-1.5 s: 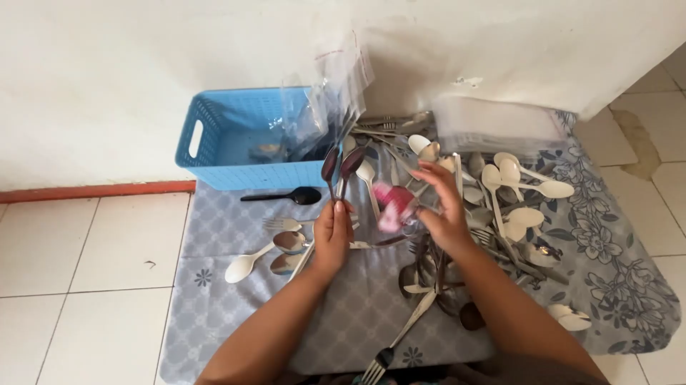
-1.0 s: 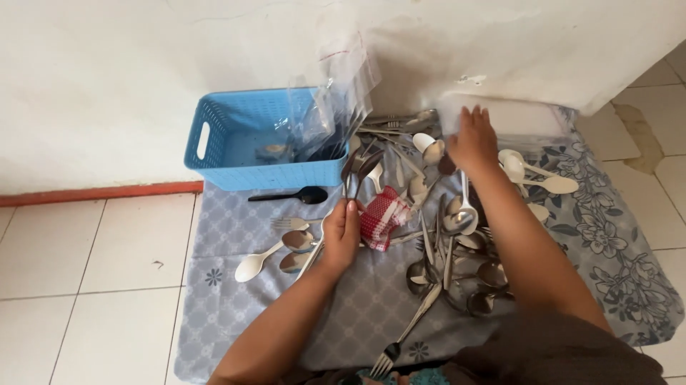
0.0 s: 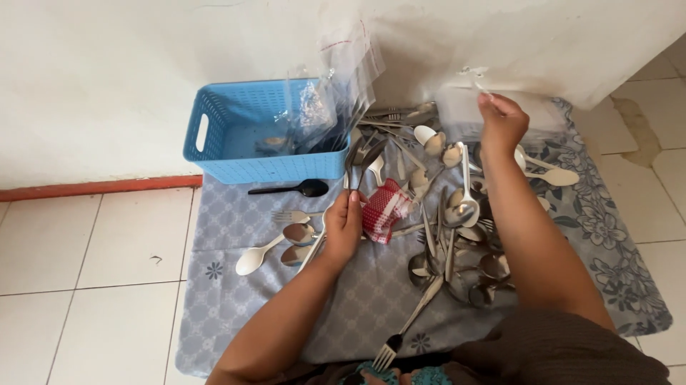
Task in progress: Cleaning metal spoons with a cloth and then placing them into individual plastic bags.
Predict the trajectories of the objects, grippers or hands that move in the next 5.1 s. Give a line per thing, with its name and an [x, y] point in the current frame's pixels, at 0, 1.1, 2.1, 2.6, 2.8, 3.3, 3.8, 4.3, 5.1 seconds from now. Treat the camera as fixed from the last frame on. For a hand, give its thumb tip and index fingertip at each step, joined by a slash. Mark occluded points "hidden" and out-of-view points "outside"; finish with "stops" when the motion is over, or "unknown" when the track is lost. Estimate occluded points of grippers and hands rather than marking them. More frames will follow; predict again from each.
pair of metal spoons: [355, 176] [426, 206] [436, 196] [419, 194] [419, 195] [419, 197] [418, 198] [408, 205] [409, 214]
clear plastic bag: [488, 105] [392, 172] [376, 180] [386, 214] [417, 244] [349, 198] [340, 191] [333, 186] [328, 198]
left hand: [351, 195]/[365, 202] [373, 205]/[361, 179] [334, 181]/[345, 189] [344, 190]/[358, 190] [375, 198]/[384, 202] [317, 184]/[341, 183] [360, 184]/[371, 195] [343, 180]/[350, 181] [362, 181]/[366, 191]
right hand: [475, 97]/[485, 94] [428, 189]/[396, 187] [450, 171]/[420, 156] [402, 190]/[386, 193] [396, 205]/[400, 212] [396, 207]/[399, 217] [398, 200]/[405, 222] [410, 203]/[401, 215] [402, 208]/[399, 227]

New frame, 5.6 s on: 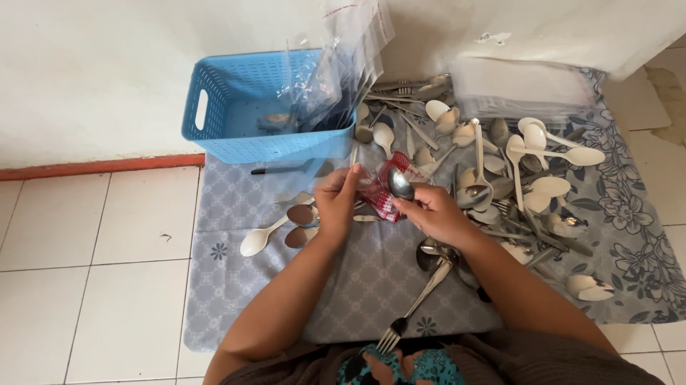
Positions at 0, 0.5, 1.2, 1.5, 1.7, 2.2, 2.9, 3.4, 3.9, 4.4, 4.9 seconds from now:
pair of metal spoons: [414, 205] [404, 211] [412, 201] [403, 210] [405, 209] [408, 210] [383, 190] [382, 185] [383, 174] [379, 177] [380, 183]
clear plastic bag: [325, 182] [326, 181] [321, 179] [323, 178] [324, 178] [326, 179] [327, 179] [323, 173] [326, 175] [333, 180] [353, 187]
left hand: [364, 166]/[371, 176] [368, 172]/[370, 173] [359, 168]/[362, 168] [361, 168]/[365, 168] [355, 167]/[359, 168] [365, 172]/[368, 167] [343, 168]/[339, 155] [333, 166]/[328, 154] [336, 168]/[330, 153] [364, 176]/[361, 169] [419, 209]/[399, 203]
right hand: [395, 202]/[402, 216] [389, 205]/[401, 215] [437, 165]/[425, 182] [400, 196]/[394, 194] [397, 204]/[397, 196] [404, 191]/[403, 193] [415, 183]/[389, 182] [406, 191]/[396, 174] [411, 186]/[407, 170] stops

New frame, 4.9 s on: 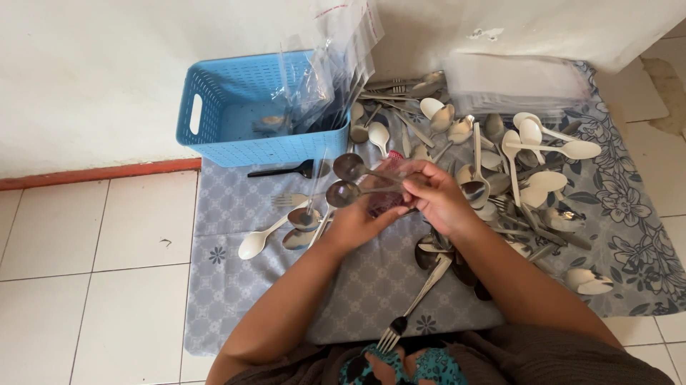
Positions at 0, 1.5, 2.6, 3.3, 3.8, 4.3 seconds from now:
pair of metal spoons: [375, 182] [402, 207] [396, 205] [404, 187] stops
clear plastic bag: [348, 187] [373, 250] [393, 208] [408, 179] stops
left hand: [414, 207]/[394, 202] [400, 230]/[397, 224] [392, 198]/[391, 190] [399, 204]/[393, 201] [397, 207]/[390, 202] [394, 200]/[385, 199]
right hand: [406, 185]/[402, 168] [417, 184]/[417, 148] [395, 198]/[399, 180] [429, 173]/[435, 147] [419, 181]/[428, 137] [424, 186]/[427, 179]

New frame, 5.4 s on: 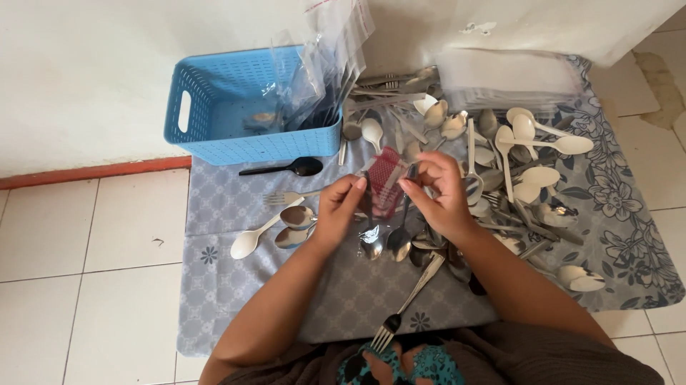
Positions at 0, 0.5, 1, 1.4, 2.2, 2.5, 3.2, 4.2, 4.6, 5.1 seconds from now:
pair of metal spoons: [387, 217] [373, 221] [373, 218] [386, 216] [274, 86] hidden hidden hidden hidden hidden
clear plastic bag: [386, 184] [374, 198] [374, 212] [387, 208] [278, 74] [311, 91] [303, 93] stops
left hand: [366, 178]/[373, 194] [356, 175]/[360, 177] [352, 179]/[351, 175] [392, 193]/[386, 206] [265, 61]/[262, 55] [299, 102]/[306, 78] [282, 113]/[274, 85] [392, 195]/[393, 157] [377, 204]/[384, 164] [340, 191]/[352, 160]
right hand: [404, 183]/[420, 152] [406, 181]/[405, 154] [403, 178]/[403, 176] [414, 165]/[411, 165] [411, 168]/[406, 163] [407, 170]/[402, 168] [399, 179]/[396, 170] [387, 204]/[401, 147] [404, 183]/[399, 165] [428, 167]/[412, 155]

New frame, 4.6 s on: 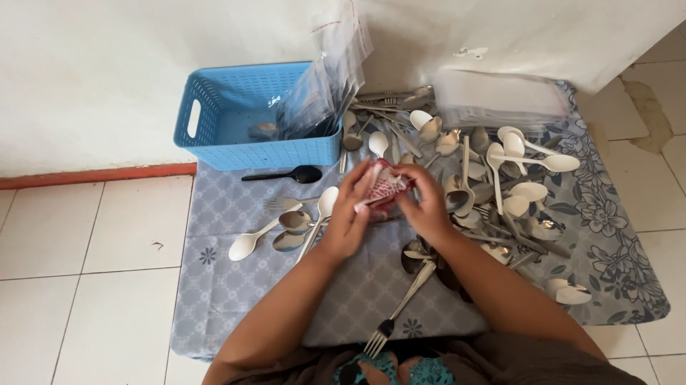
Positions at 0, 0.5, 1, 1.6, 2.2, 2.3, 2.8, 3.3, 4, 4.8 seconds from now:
red and white checkered cloth: [383, 188] [389, 192] [414, 154] [410, 166] stops
metal spoon: [312, 222] [312, 222] [312, 222] [312, 222] [312, 222] [312, 222] [312, 222] [331, 215] [317, 213] [311, 202]
white plastic spoon: [318, 221] [318, 221] [321, 226] [324, 231] [330, 218] [330, 220] hidden hidden hidden [303, 217]
left hand: [369, 206]/[377, 169] [335, 194]/[348, 165] [357, 187]/[339, 174] [347, 189]/[337, 173] [342, 191]/[335, 176] [345, 200]/[337, 180] [335, 201]/[333, 196] [349, 212]/[342, 203] [347, 205]/[346, 207] [363, 199]/[364, 189]
right hand: [397, 191]/[393, 173] [419, 176]/[406, 165] [443, 157]/[448, 139] [417, 173]/[434, 150] [374, 219]/[365, 214] [368, 233]/[363, 218] [370, 223]/[372, 216] [373, 222]/[373, 213] [369, 226]/[367, 218] [365, 234]/[358, 222]

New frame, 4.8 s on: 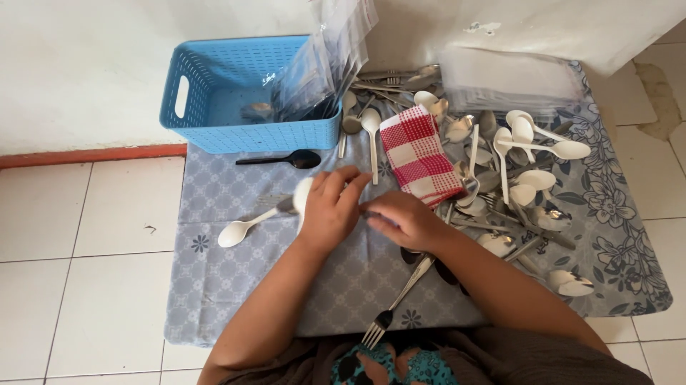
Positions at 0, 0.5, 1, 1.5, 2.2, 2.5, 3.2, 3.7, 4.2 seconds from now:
metal spoon: [316, 203] [350, 187] [377, 174] [396, 167] [392, 165] [402, 152] [388, 156] [380, 164] [367, 162]
metal spoon: [280, 231] [280, 231] [280, 231] [326, 226] [364, 170] [383, 159] [374, 160] [368, 166] [355, 162]
white plastic spoon: [302, 207] [271, 237] stops
left hand: [366, 186]/[367, 174] [386, 213]/[395, 210] [360, 187]/[351, 183] [336, 233]/[336, 225] [372, 207]/[370, 187] [388, 206]/[389, 194] [368, 183]/[356, 153] [374, 183]/[372, 164] [357, 175]/[363, 165]
right hand: [367, 222]/[360, 209] [375, 219]/[365, 191] [390, 183]/[385, 181] [397, 175]/[392, 173] [405, 174]/[390, 171] [394, 174]/[397, 167] [377, 197]/[383, 181] [376, 200]/[381, 190] [400, 192]/[407, 154]

